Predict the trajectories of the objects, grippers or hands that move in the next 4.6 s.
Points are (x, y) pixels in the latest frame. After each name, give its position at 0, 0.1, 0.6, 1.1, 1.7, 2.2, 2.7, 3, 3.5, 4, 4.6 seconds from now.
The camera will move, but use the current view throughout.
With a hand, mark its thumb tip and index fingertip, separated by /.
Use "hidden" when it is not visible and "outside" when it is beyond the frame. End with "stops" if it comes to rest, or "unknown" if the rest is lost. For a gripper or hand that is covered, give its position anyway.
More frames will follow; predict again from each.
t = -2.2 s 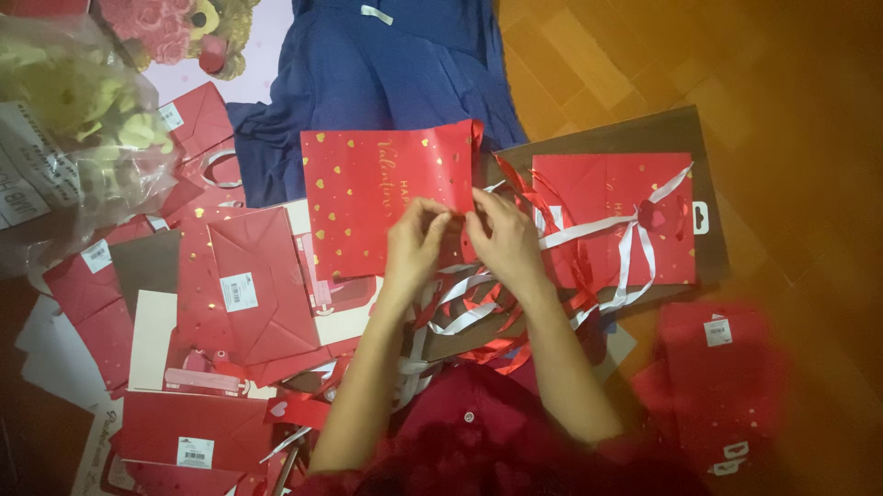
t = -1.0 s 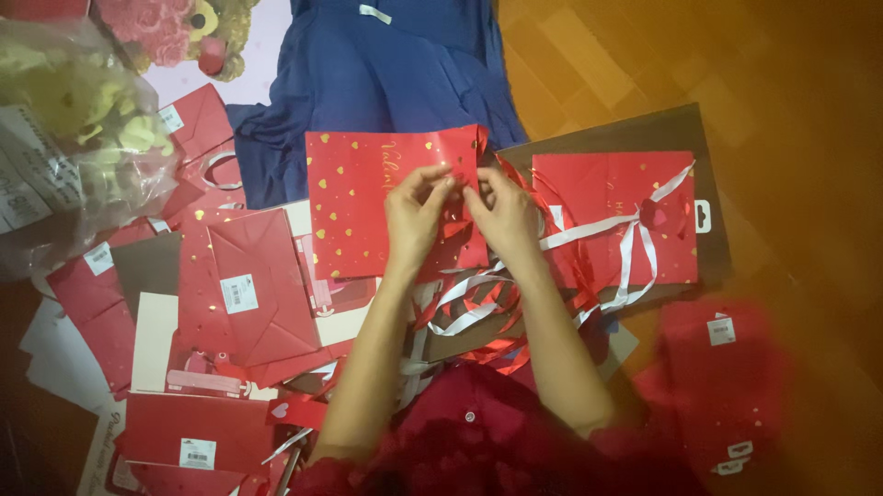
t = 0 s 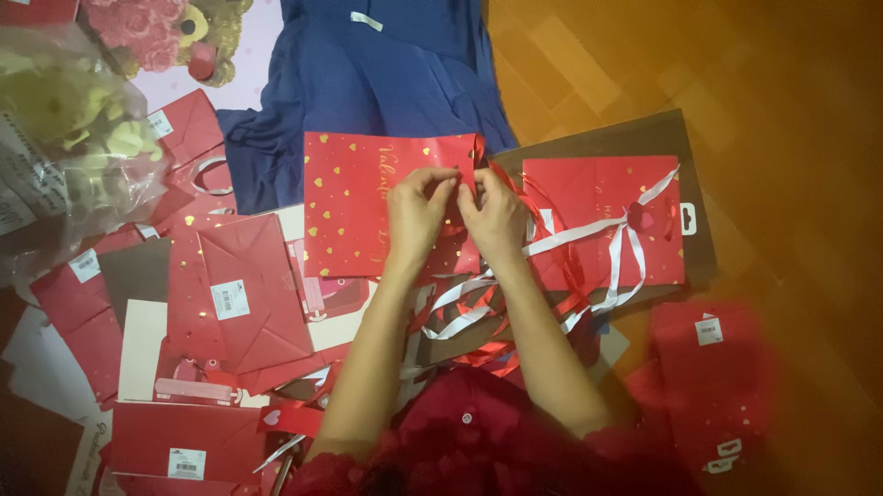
red ribbon handle: (451, 225) (452, 225) (455, 229) (455, 229) (453, 227) (458, 205) (460, 198) (461, 198) (492, 177) hidden hidden
left hand: (451, 177)/(453, 168) (452, 182)/(455, 174) (455, 189)/(453, 184) (457, 188)/(455, 181) (459, 182)/(459, 180) (466, 195)/(447, 146) (458, 198)/(445, 148) (457, 199)/(449, 148) (495, 216)/(457, 150) (460, 192)/(456, 153) (455, 199)/(455, 162)
right hand: (462, 186)/(471, 182) (463, 187)/(473, 186) (466, 185)/(472, 182) (466, 185)/(467, 179) (476, 185)/(470, 177) (485, 177)/(485, 172) (498, 173)/(497, 174) (521, 171)/(520, 167) (544, 173)/(539, 166) (470, 223)/(466, 220) (472, 238)/(464, 222)

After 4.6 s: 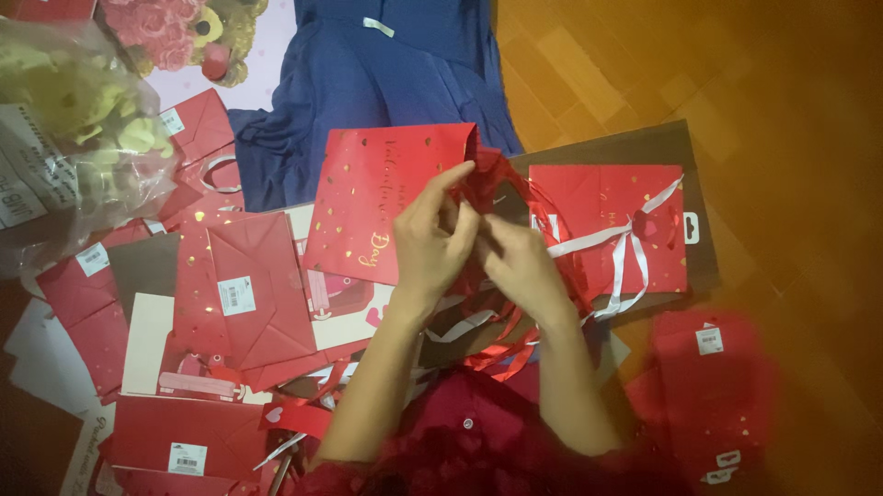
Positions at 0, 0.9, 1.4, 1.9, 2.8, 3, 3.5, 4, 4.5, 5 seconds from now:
large red Valentine's Day gift bag: (390, 204) (374, 209) (286, 282) stops
white ribbon: (568, 247) (568, 247) (568, 247) (568, 247) (527, 252) (534, 249) (566, 243) (604, 264) (705, 302) (768, 345)
red ribbon handle: hidden (464, 199) (347, 266) stops
left hand: (464, 201)/(465, 164) (466, 200)/(460, 166) (469, 212)/(471, 183) (499, 251)/(485, 209) (505, 263)/(501, 244) (513, 255)/(509, 245) (527, 246)/(531, 233) (556, 255)/(565, 240) (623, 278)/(632, 264) (680, 319)/(695, 307)
right hand: (479, 241)/(472, 224) (478, 228)/(486, 182) (415, 254)/(420, 221) (501, 287)/(494, 259) (526, 250)/(526, 242) (537, 246)/(535, 234) (571, 240)/(572, 229) (567, 262)/(570, 227) (658, 295)/(659, 265) (690, 316)/(705, 294)

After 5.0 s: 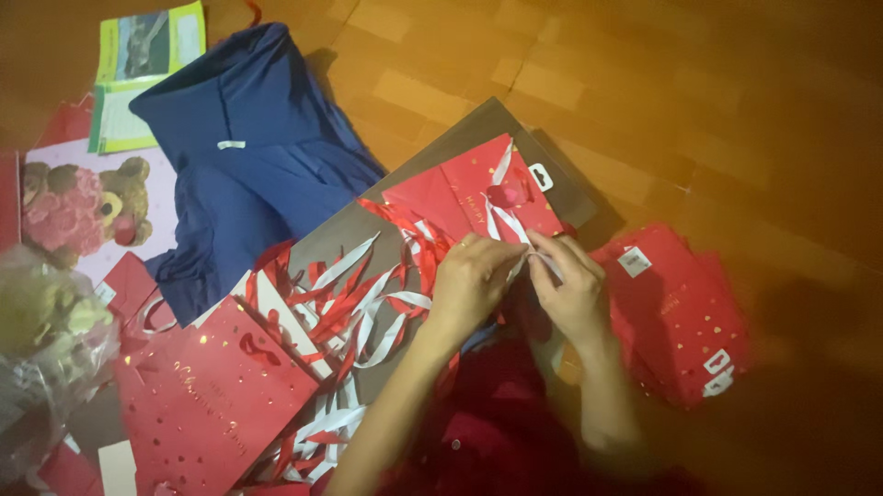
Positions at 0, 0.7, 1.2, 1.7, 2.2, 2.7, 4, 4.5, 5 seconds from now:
small red gift bag with barcode: (666, 306) (666, 306) (666, 306) (654, 301) (648, 299) (639, 305) (606, 272) (442, 267) (334, 309)
white ribbon: (528, 254) (607, 300) (627, 354) (656, 358) (668, 330) (673, 336) hidden hidden (382, 340)
left hand: (521, 262)/(523, 247) (583, 288)/(582, 281) (606, 333)/(614, 297) (606, 348)/(616, 308) (605, 351)/(613, 315) (604, 357)/(609, 315) (623, 315)/(660, 255) (509, 280)/(486, 210) (376, 273)/(295, 226)
right hand: (532, 255)/(531, 232) (601, 286)/(598, 267) (624, 303)/(623, 291) (676, 314)/(677, 305) (690, 284)/(691, 289) (693, 293)/(691, 295) (683, 303)/(692, 312) (517, 264)/(531, 269) (329, 249)/(351, 252)

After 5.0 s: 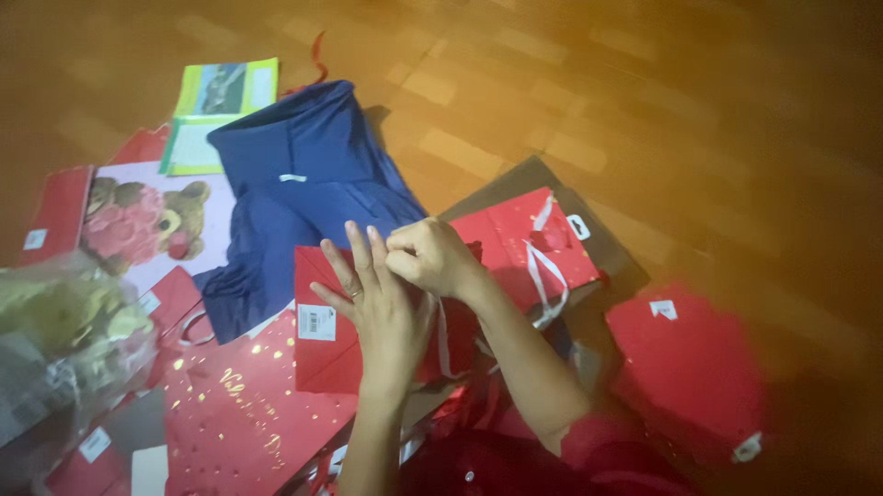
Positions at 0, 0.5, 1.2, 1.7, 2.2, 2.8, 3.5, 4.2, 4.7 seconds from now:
small red gift bag with barcode: (379, 317) (347, 322) (350, 311) (345, 298) (327, 291) (323, 284) (329, 286) (324, 294) (325, 295)
white ribbon: (441, 331) (404, 344) (440, 314) (436, 315) (429, 304) (416, 322) (406, 278) (406, 284) (409, 285)
left hand: (427, 283)/(369, 231) (378, 282)/(322, 242) (447, 293)/(385, 249) (443, 294)/(385, 247) (414, 324)/(376, 271) (371, 265)/(368, 257) (376, 283)/(368, 261) (375, 283)/(371, 278) (375, 278)/(373, 278)
right hand: (393, 256)/(409, 261) (344, 262)/(348, 262) (419, 238)/(410, 234) (419, 247)/(417, 241) (418, 251)/(414, 240) (396, 252)/(394, 244) (387, 276)/(385, 270) (385, 286)/(387, 287) (392, 290)/(396, 288)

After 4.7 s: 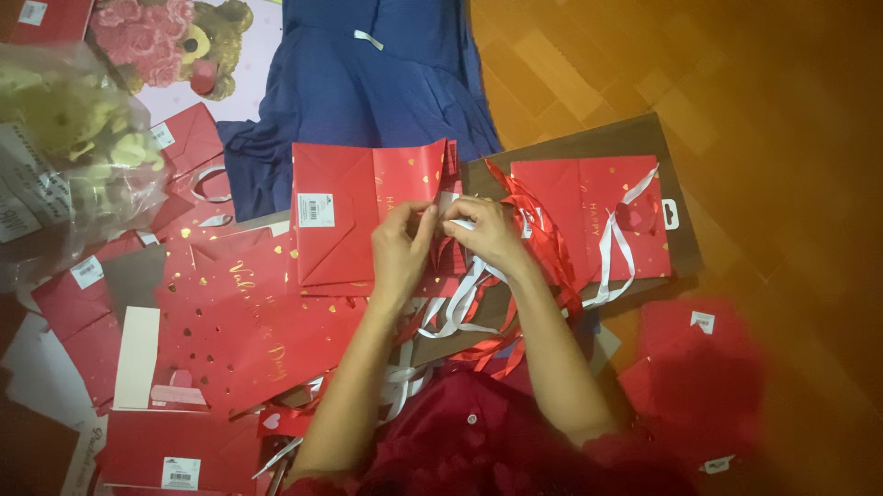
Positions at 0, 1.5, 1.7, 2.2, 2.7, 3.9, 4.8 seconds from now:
white ribbon: (465, 227) (478, 264) (479, 264) (478, 265) (477, 263) (409, 240) (426, 238)
left hand: (431, 210)/(428, 207) (439, 223)/(436, 217) (435, 220)/(438, 218) (439, 218)/(423, 224) (434, 231)/(430, 226) (339, 211)/(341, 208) (427, 202)/(432, 193)
right hand: (445, 227)/(448, 226) (444, 229)/(450, 226) (448, 227)/(450, 224) (448, 226)/(450, 226) (447, 228)/(454, 230) (445, 225)/(447, 212) (446, 216)/(444, 192)

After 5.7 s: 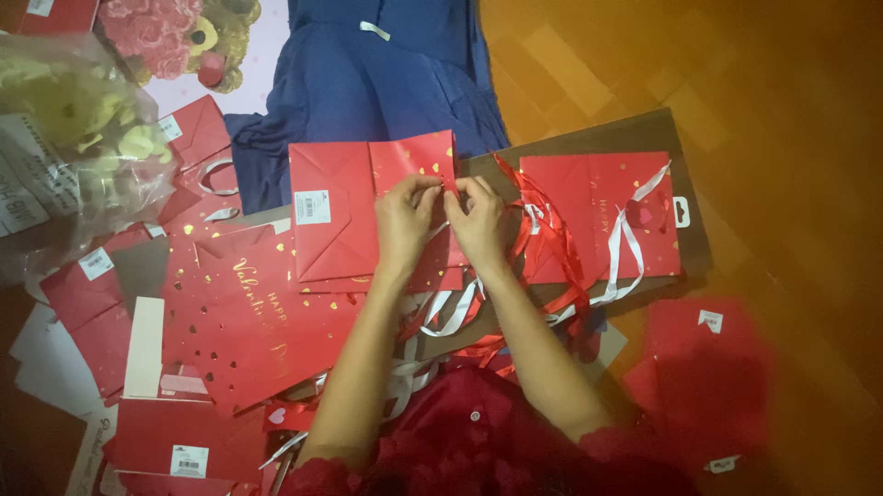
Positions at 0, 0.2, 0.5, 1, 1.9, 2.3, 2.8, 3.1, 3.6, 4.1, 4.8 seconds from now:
white ribbon: (435, 231) (437, 232) (440, 231) (439, 237) (439, 237) (441, 236) (440, 235) (441, 237) (442, 238) (441, 239) (446, 197)
left hand: (435, 187)/(435, 180) (435, 186)/(434, 182) (437, 190)/(433, 186) (435, 187)/(434, 178) (433, 186)/(429, 183) (436, 192)/(433, 187) (434, 194)/(435, 186) (437, 191)/(434, 185) (439, 190)/(434, 184) (440, 189)/(434, 185) (467, 207)/(440, 178)
right hand: (447, 192)/(453, 188) (448, 195)/(450, 180) (447, 196)/(450, 180) (448, 201)/(450, 189) (449, 205)/(447, 182) (451, 203)/(449, 182) (453, 205)/(454, 175) (452, 210)/(453, 178) (463, 205)/(449, 181) (452, 189)/(452, 182) (506, 164)/(497, 163)

